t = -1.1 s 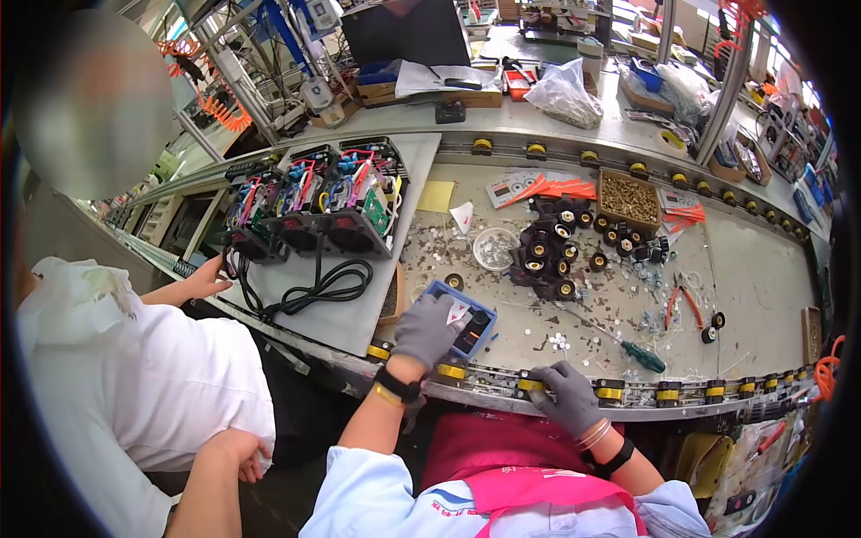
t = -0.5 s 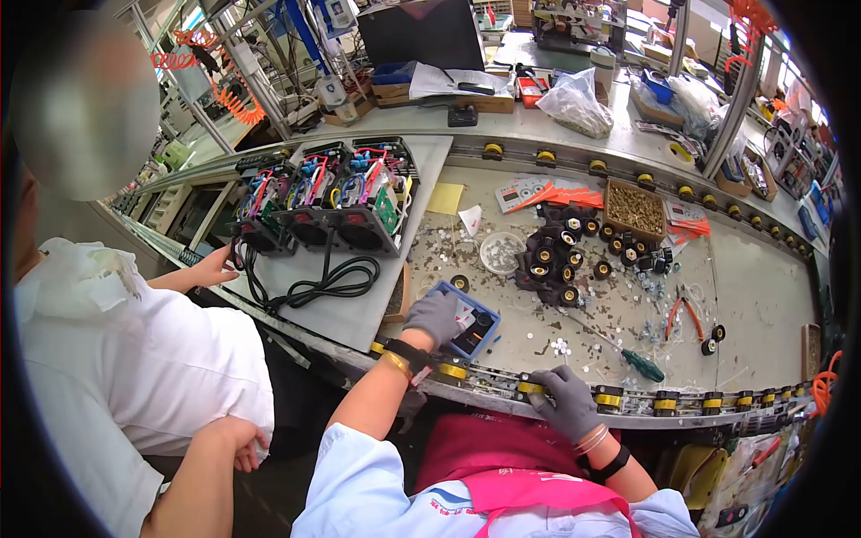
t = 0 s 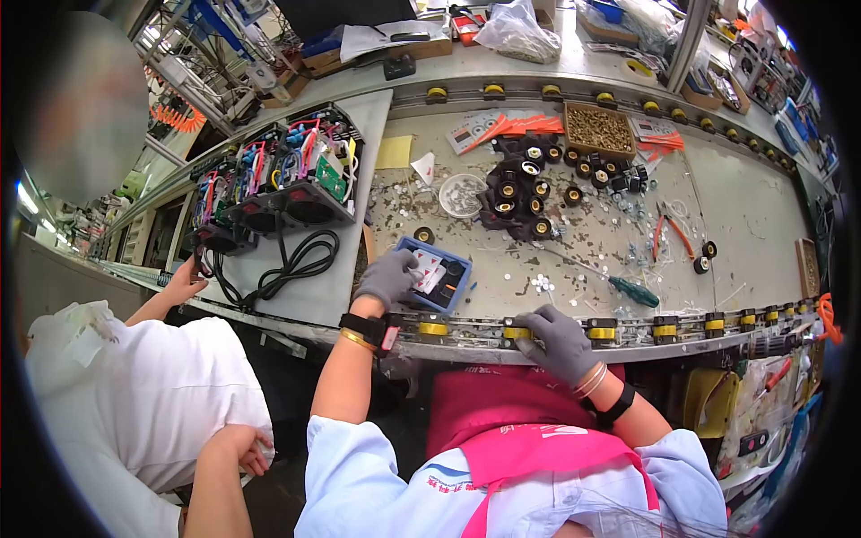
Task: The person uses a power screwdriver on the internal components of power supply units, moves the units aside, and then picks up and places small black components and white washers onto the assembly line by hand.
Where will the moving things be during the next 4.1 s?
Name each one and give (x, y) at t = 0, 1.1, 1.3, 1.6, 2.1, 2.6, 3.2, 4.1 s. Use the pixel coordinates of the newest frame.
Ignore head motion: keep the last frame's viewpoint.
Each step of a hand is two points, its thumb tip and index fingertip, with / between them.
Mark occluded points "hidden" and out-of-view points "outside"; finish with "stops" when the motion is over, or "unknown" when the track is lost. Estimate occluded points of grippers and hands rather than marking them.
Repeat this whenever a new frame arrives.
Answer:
left hand: (418, 276)/(409, 264) (402, 275)/(393, 259) (409, 280)/(395, 268) (411, 281)/(397, 272) (416, 284)/(402, 271) (418, 283)/(402, 272) (422, 286)/(408, 268) (429, 297)/(416, 290)
right hand: (523, 342)/(521, 322) (523, 343)/(523, 321) (524, 345)/(522, 323) (566, 336)/(567, 313) (638, 315)/(642, 287) (635, 311)/(637, 289) (646, 298)/(646, 269) (634, 308)/(630, 285)

